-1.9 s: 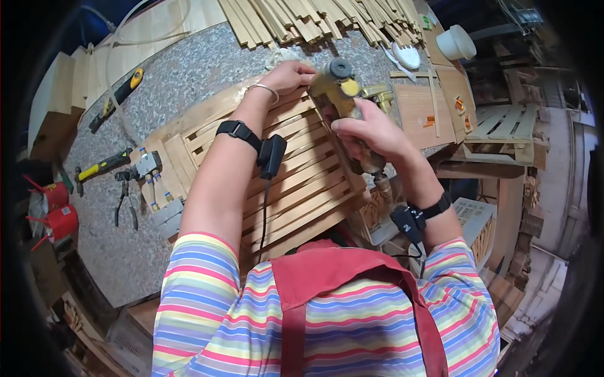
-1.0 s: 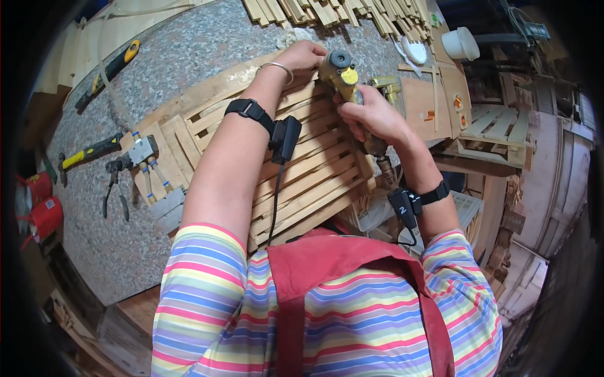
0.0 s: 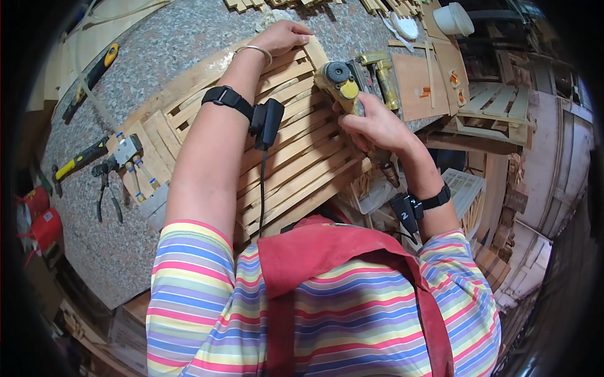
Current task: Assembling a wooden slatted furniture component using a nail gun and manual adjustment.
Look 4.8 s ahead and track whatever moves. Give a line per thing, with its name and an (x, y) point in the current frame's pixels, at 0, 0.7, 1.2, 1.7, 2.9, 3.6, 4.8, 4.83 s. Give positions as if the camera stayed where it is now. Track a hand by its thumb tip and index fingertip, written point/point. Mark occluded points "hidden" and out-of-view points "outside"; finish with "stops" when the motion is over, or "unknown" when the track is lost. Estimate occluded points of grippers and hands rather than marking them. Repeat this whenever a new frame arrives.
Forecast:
yellow pneumatic nail gun: (350, 104) (370, 147) (376, 168) (383, 182) (166, 170) (212, 193) (244, 219) (244, 220)
left hand: (308, 39)/(313, 35) (304, 39)/(310, 35) (301, 37)/(307, 32) (302, 37)/(308, 33) (257, 232)/(236, 212) (258, 230)/(234, 218) stops
right hand: (345, 122)/(340, 113) (363, 163)/(354, 145) (372, 179)/(363, 163) (378, 195)/(368, 170) (201, 140)/(201, 144) (235, 185)/(232, 183) (257, 208)/(252, 205) (259, 209)/(253, 207)

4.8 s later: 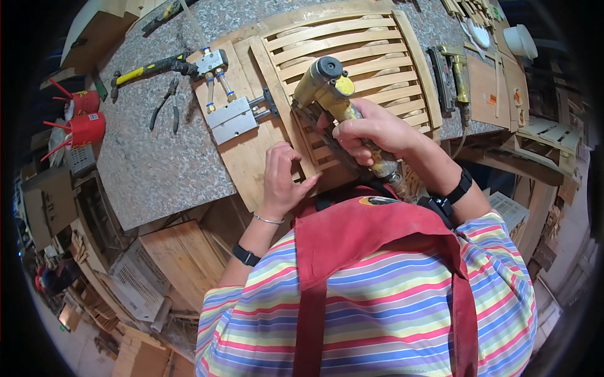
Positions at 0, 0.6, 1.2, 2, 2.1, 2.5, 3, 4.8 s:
yellow pneumatic nail gun: (340, 111) (357, 142) (361, 161) (468, 118) (499, 117) (494, 109) (484, 85) (484, 85)
left hand: (316, 173)/(299, 156) (316, 172)/(298, 156) (311, 172)/(297, 156) (192, 94)/(188, 96) (132, 63)/(138, 56) (344, 151)/(346, 121) (362, 154)/(362, 146) (393, 145)/(399, 109)
right hand: (341, 131)/(332, 132) (360, 171)/(350, 166) (370, 189)/(357, 183) (464, 125)/(458, 124) (490, 120)/(490, 133) (494, 104)/(493, 106) (407, 76)/(412, 44) (311, 2)/(315, 3)

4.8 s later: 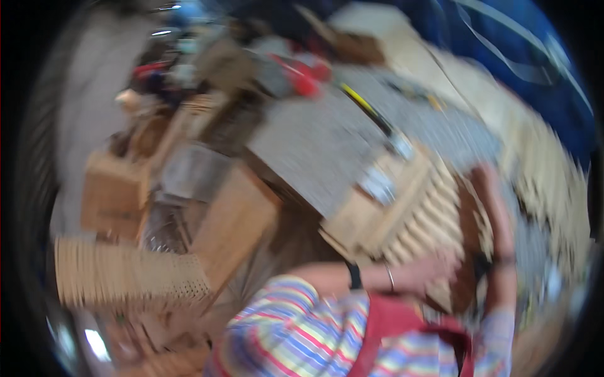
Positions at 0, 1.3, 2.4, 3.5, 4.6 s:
slatted wooden panel: (429, 231) (439, 243) (252, 202) (241, 223) (241, 223)
dark-handled cutting pliers: (344, 145) (344, 145) (344, 145) (336, 140) (411, 226)
crumpled white rag: hidden (476, 259) (525, 241) stops
left hand: (420, 295)/(444, 277) (412, 287)/(445, 268) (271, 243)/(268, 214) (333, 155)/(331, 145) (369, 248)/(381, 230)
right hand: (460, 168)/(462, 170) (479, 273)/(478, 263) (478, 283)/(481, 273) (461, 283)/(479, 274) (411, 240)/(417, 220)

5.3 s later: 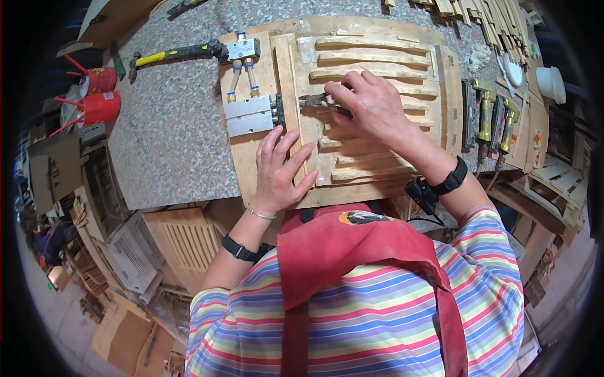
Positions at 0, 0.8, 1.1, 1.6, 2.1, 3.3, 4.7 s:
dark-handled cutting pliers: (323, 102) (349, 122) (340, 111) (335, 123) (223, 152) (154, 109) (154, 109)
yellow and black utility knife: (187, 6) (187, 6) (187, 6) (187, 6) (187, 6) (187, 6) (358, 93)
left hand: (312, 173)/(311, 146) (315, 172)/(311, 146) (311, 174)/(308, 149) (311, 173)/(308, 149) (231, 152)/(238, 137) (119, 70)/(117, 65) (253, 154)/(237, 130)
right hand: (341, 109)/(332, 88) (349, 133)/(347, 138) (352, 123)/(342, 126) (346, 131)/(341, 134) (216, 151)/(221, 145) (346, 52)/(343, 44) (378, 119)/(370, 92)

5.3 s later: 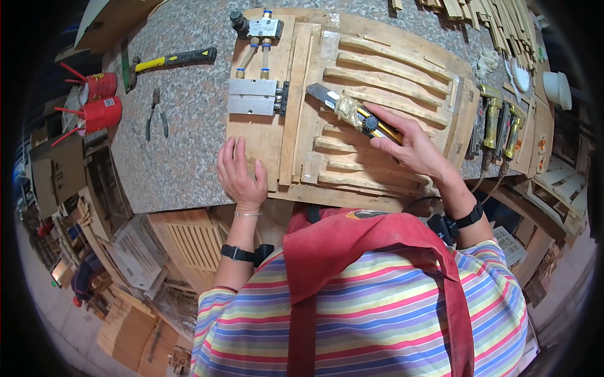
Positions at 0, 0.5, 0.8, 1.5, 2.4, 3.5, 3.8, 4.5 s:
dark-handled cutting pliers: (156, 113) (156, 113) (156, 113) (156, 113) (156, 113) (156, 113) (162, 122) (335, 135)
yellow and black utility knife: (357, 114) (353, 113) (351, 126) (350, 121) (351, 118) (177, 190) (143, 158) (140, 157)
right hand: (374, 141)/(367, 104) (372, 138)/(366, 106) (369, 163)/(361, 129) (369, 154)/(367, 122) (363, 143)/(365, 109) (185, 156)/(176, 141) (173, 126)/(171, 110) (345, 178)/(317, 129)

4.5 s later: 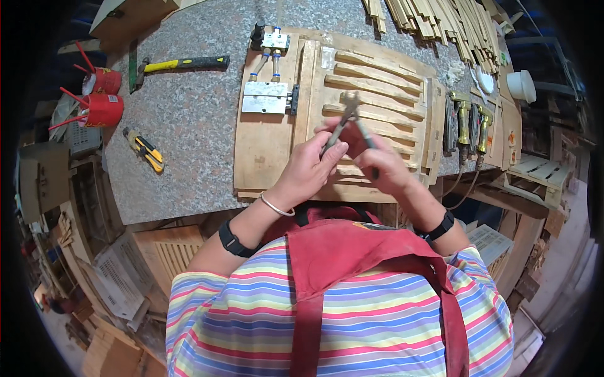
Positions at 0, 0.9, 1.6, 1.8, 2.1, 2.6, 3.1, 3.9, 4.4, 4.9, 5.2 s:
dark-handled cutting pliers: (349, 121) (325, 98) (337, 99) (362, 90) (315, 170) (204, 134) (179, 115) stops
yellow and black utility knife: (144, 150) (144, 150) (144, 150) (144, 150) (144, 150) (147, 143) (152, 131) stops
pair of wooden strips: hidden hidden hidden hidden hidden hidden hidden (452, 16) (455, 7) (453, 6) (472, 83)
left hand: (338, 146)/(339, 146) (314, 161)/(316, 134) (315, 160)/(317, 133) (315, 159)/(315, 134) (284, 147)/(298, 150) (157, 140)/(137, 136) (245, 135)/(228, 119) (237, 161)/(221, 151) (240, 154)/(229, 140) (340, 101)/(335, 86) (484, 79)/(474, 58)
right hand: (357, 159)/(330, 121) (348, 97)/(349, 93) (355, 104)/(344, 91) (362, 105)/(346, 88) (322, 180)/(307, 185) (204, 129)/(200, 132) (463, 120)/(461, 115) (452, 41)/(453, 37) (447, 23)/(447, 21) (446, 31)/(441, 28) (447, 124)/(448, 116)

